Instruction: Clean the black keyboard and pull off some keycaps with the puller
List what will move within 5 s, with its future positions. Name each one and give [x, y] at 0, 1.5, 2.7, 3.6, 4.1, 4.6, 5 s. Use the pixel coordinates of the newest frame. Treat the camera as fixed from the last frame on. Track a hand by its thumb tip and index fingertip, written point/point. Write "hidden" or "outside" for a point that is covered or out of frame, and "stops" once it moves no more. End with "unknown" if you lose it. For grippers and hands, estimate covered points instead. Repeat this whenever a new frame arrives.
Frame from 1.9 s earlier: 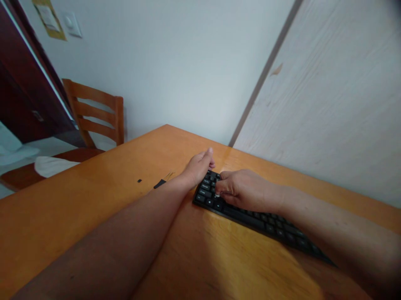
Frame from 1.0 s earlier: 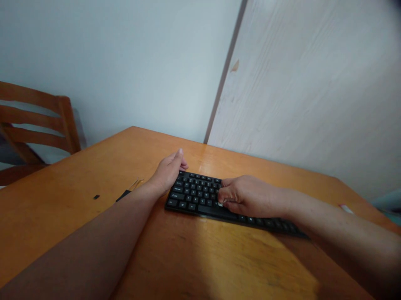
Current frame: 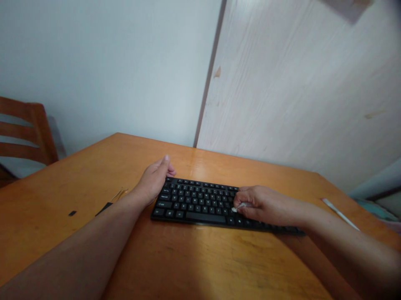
small crumpled white wipe: [239, 208] [241, 210] [192, 204] [162, 200] [169, 211] [193, 214] [216, 216]
right hand: [242, 210]/[240, 213] [246, 214]/[244, 216] [196, 206]/[195, 208] [167, 203]/[168, 205] [174, 212]/[172, 216] [201, 216]/[200, 220] [223, 219]/[223, 223]

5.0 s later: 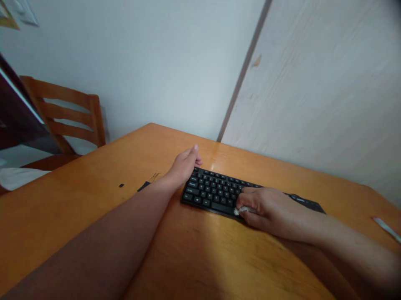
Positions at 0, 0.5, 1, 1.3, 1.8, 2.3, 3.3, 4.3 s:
small crumpled white wipe: [241, 210] [263, 218] [280, 224] [294, 226] [296, 215] [290, 194] [311, 222] [331, 195]
left hand: [196, 146]/[199, 161] [196, 146]/[199, 161] [198, 146]/[199, 161] [197, 145]/[199, 161] [199, 146]/[199, 161] [200, 147]/[199, 161] [201, 148]/[198, 160] [276, 236]/[273, 181]
right hand: [248, 214]/[249, 219] [270, 222]/[273, 228] [290, 230]/[291, 235] [305, 233]/[302, 236] [305, 224]/[300, 225] [295, 198]/[289, 197] [314, 230]/[307, 229] [327, 199]/[328, 202]

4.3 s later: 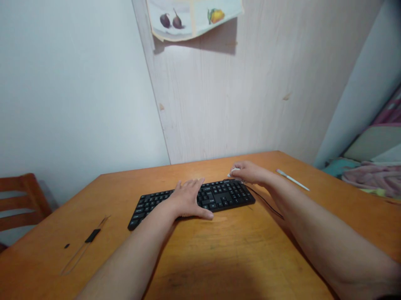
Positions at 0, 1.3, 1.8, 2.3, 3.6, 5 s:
small crumpled white wipe: [232, 172] [219, 184] [230, 181] [217, 183] [219, 187] [219, 192]
left hand: [210, 218]/[204, 180] [217, 221]/[209, 189] [217, 222]/[211, 186] [218, 222]/[211, 186] [218, 222]/[213, 185] [218, 222]/[216, 187]
right hand: [231, 176]/[234, 178] [221, 185]/[219, 186] [229, 184]/[229, 185] [218, 184]/[215, 185] [220, 189]/[218, 190] [221, 193]/[218, 194]

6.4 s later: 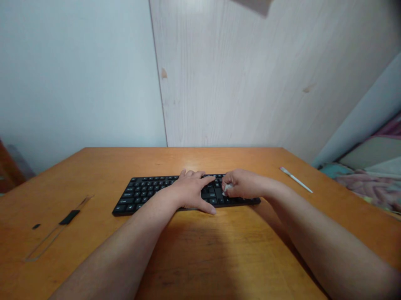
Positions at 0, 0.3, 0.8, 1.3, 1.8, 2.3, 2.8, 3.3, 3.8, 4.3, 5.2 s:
small crumpled white wipe: [227, 189] [231, 188] [230, 196] [228, 192] [237, 174] [234, 175] [233, 174] [233, 177] [237, 187] [242, 199] [241, 198]
right hand: [231, 193]/[229, 194] [235, 193]/[233, 194] [236, 203]/[234, 204] [231, 196]/[230, 198] [237, 180]/[236, 181] [234, 178]/[232, 178] [232, 176]/[230, 177] [234, 181]/[231, 182] [237, 190]/[236, 191] [243, 200]/[240, 202] [245, 205]/[241, 202]

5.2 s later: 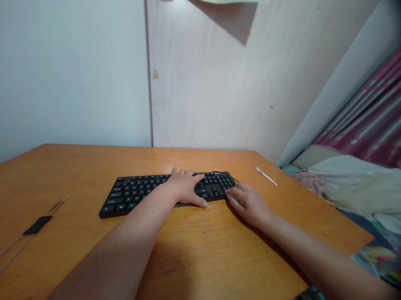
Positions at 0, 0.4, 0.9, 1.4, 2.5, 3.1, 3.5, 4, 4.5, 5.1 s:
small crumpled white wipe: [227, 193] [231, 192] [229, 194] [235, 190] [240, 191] [229, 169] [230, 174] [233, 181] [238, 188] [243, 192]
left hand: [208, 208]/[204, 177] [218, 206]/[223, 188] [221, 201]/[224, 196] [221, 198]/[225, 196] stops
right hand: [231, 198]/[227, 196] [235, 200]/[230, 196] [234, 200]/[228, 198] [240, 194]/[234, 193] [243, 194]/[239, 195] [230, 171]/[227, 171] [233, 175]/[227, 177] [237, 184]/[232, 185] [242, 192]/[239, 195] [245, 195]/[241, 197]

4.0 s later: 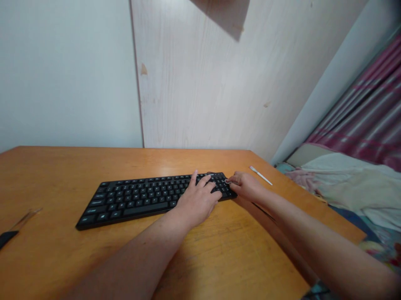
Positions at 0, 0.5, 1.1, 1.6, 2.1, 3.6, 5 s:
small crumpled white wipe: [228, 182] [233, 189] [238, 194] [221, 171] [220, 176] [230, 194] [217, 178]
right hand: [232, 185]/[226, 186] [236, 194]/[233, 197] [240, 197]/[236, 199] [223, 172]/[220, 173] [224, 178]/[219, 178] [232, 201]/[233, 203] [222, 181]/[216, 180]

